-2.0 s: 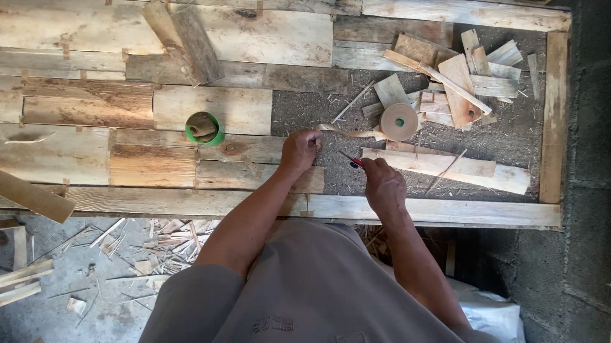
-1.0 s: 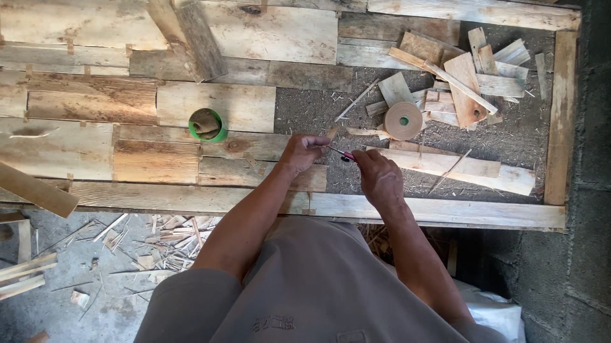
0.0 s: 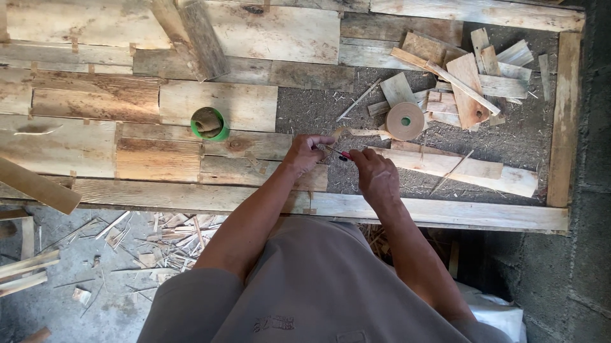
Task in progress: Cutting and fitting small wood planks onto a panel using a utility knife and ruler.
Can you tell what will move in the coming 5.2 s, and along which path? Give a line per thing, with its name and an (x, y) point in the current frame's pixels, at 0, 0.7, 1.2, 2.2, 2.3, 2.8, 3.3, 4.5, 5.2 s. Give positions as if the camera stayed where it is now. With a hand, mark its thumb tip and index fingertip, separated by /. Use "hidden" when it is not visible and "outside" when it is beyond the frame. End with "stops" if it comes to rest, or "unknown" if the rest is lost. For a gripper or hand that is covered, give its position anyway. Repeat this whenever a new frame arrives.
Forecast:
red utility knife: (345, 154) (345, 156) (353, 159) (356, 152) (356, 152) (353, 143) (360, 163) (354, 164) (391, 130)
left hand: (326, 156)/(334, 140) (322, 146)/(329, 134) (320, 142)/(322, 139) (343, 160)/(341, 158) (344, 169)/(342, 165) (344, 159)/(341, 154) (334, 160)/(341, 150) (335, 152)/(345, 140) (321, 143)/(322, 143)
right hand: (362, 163)/(352, 152) (359, 163)/(351, 156) (367, 167)/(360, 157) (355, 158)/(353, 150) (356, 155)/(353, 150) (354, 153)/(351, 141) (370, 170)/(368, 162) (366, 173)/(362, 167) (394, 137)/(395, 122)

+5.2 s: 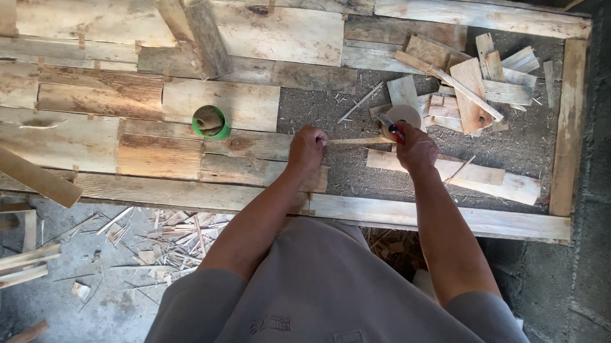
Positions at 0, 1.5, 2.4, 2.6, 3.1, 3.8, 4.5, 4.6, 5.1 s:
red utility knife: (394, 131) (372, 165) (362, 167) (359, 166) (352, 166) (373, 174) (396, 171) (393, 168) (398, 174)
roll of brown paper tape: (403, 122) (413, 108) stops
small piece of brown tape: hidden hidden hidden hidden hidden hidden (326, 144) (327, 145) (284, 152)
left hand: (323, 142)/(325, 142) (341, 167)/(347, 155) (344, 165)/(352, 150) (344, 162)/(351, 150) (328, 145)/(338, 134) (321, 141)/(326, 132) (328, 144)/(320, 129) (330, 145)/(320, 130) (282, 152)/(274, 129)
right hand: (396, 137)/(398, 123) (371, 172)/(375, 167) (367, 173)/(369, 168) (366, 172)/(366, 167) (360, 174)/(361, 171) (378, 182)/(380, 177) (399, 177)/(405, 169) (390, 167)/(391, 164) (288, 152)/(289, 148)

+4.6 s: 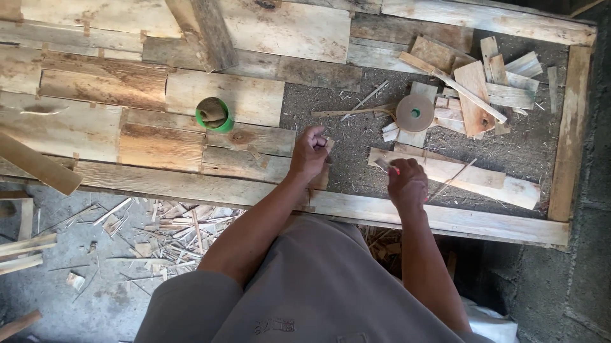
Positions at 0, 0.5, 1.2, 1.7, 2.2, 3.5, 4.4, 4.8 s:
small piece of brown tape: (329, 144) (286, 148) (215, 122) (208, 111) (217, 113) (213, 117) (286, 94) (286, 79)
left hand: (332, 145)/(323, 129) (284, 149)/(278, 125) (209, 121)/(204, 113) (199, 111)/(188, 107) (214, 108)/(194, 112) (205, 115)/(203, 116) (260, 105)/(255, 93) (263, 116)/(265, 97)
right hand: (391, 169)/(392, 166) (291, 148)/(292, 145) (218, 121)/(226, 121) (215, 108)/(227, 113) (219, 109)/(230, 115) (218, 108)/(232, 105) (285, 84)/(286, 87) (285, 74)/(288, 77)

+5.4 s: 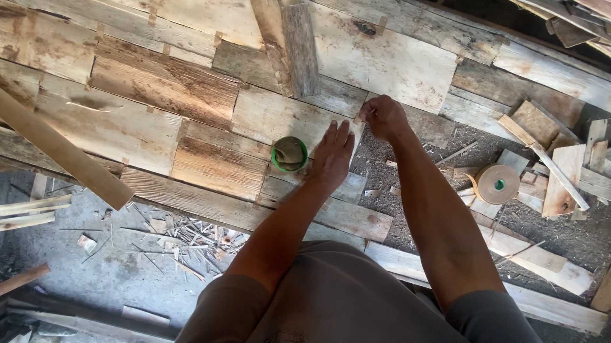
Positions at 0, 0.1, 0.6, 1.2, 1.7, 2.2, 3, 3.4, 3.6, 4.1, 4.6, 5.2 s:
left hand: (341, 152)/(349, 132) (344, 153)/(350, 132) (345, 154)/(350, 134) (344, 156)/(351, 137) (346, 154)/(347, 137) (342, 152)/(348, 137) (339, 156)/(349, 137) (341, 153)/(349, 132) (341, 151)/(347, 134) (342, 151)/(350, 135) (341, 154)/(348, 137) (328, 210)/(330, 188)
right hand: (361, 115)/(363, 116) (360, 113)/(362, 116) (357, 114)/(360, 114) (356, 115)/(368, 114) (355, 113)/(370, 114) (352, 120)/(368, 111) (357, 105)/(373, 107) (356, 128)/(367, 110) (375, 133)/(376, 120) (375, 201)/(378, 194) (382, 196)/(381, 197) (376, 197)/(379, 194)

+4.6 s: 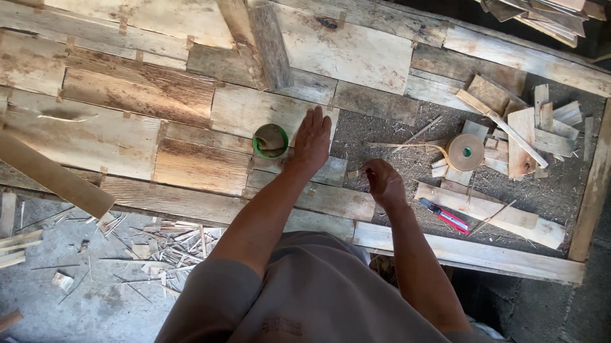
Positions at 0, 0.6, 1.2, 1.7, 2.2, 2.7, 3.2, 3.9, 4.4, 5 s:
small piece of brown tape: (353, 174) (353, 174) (339, 174) (326, 174) (288, 148) (280, 136) (289, 134) (287, 133) (282, 133) (281, 130)
left hand: (320, 137)/(324, 120) (317, 187)/(315, 165) (334, 186)/(334, 186) (318, 167)/(318, 168) (278, 150)/(279, 149) (266, 137)/(264, 132) (285, 130)/(258, 123) (279, 136)/(275, 136) (276, 133)/(275, 138) (275, 131)/(272, 133)
right hand: (364, 171)/(363, 172) (358, 173)/(361, 170) (369, 172)/(370, 172) (326, 182)/(325, 171) (287, 150)/(287, 151) (285, 136)/(288, 127) (293, 134)/(303, 127) (296, 133)/(306, 125) (286, 130)/(304, 123) (299, 124)/(300, 122)

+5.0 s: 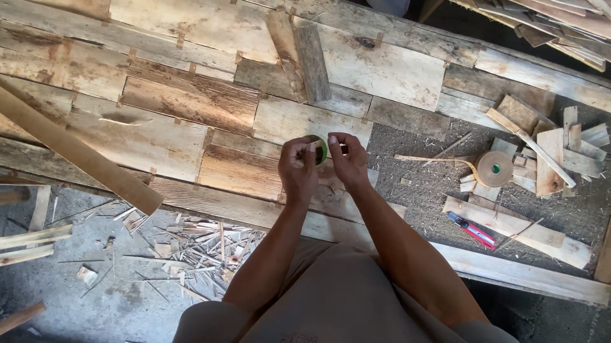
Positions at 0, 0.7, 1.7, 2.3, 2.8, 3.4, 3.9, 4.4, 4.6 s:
small piece of brown tape: (316, 144) (397, 115) (374, 90) stops
left hand: (311, 145)/(308, 147) (375, 142)/(368, 119) (379, 134)/(370, 114) (378, 134)/(368, 113) (378, 134)/(369, 115) (382, 133)/(369, 108) (379, 135)/(370, 108) (382, 137)/(371, 113) (368, 173)/(363, 150)
right hand: (331, 139)/(331, 138) (396, 112)/(395, 115) (372, 92)/(375, 93) (371, 92)/(378, 88) (366, 90)/(381, 90) (366, 98)/(383, 84) (399, 102)/(403, 94) (415, 180)/(415, 174) (407, 179)/(413, 175)

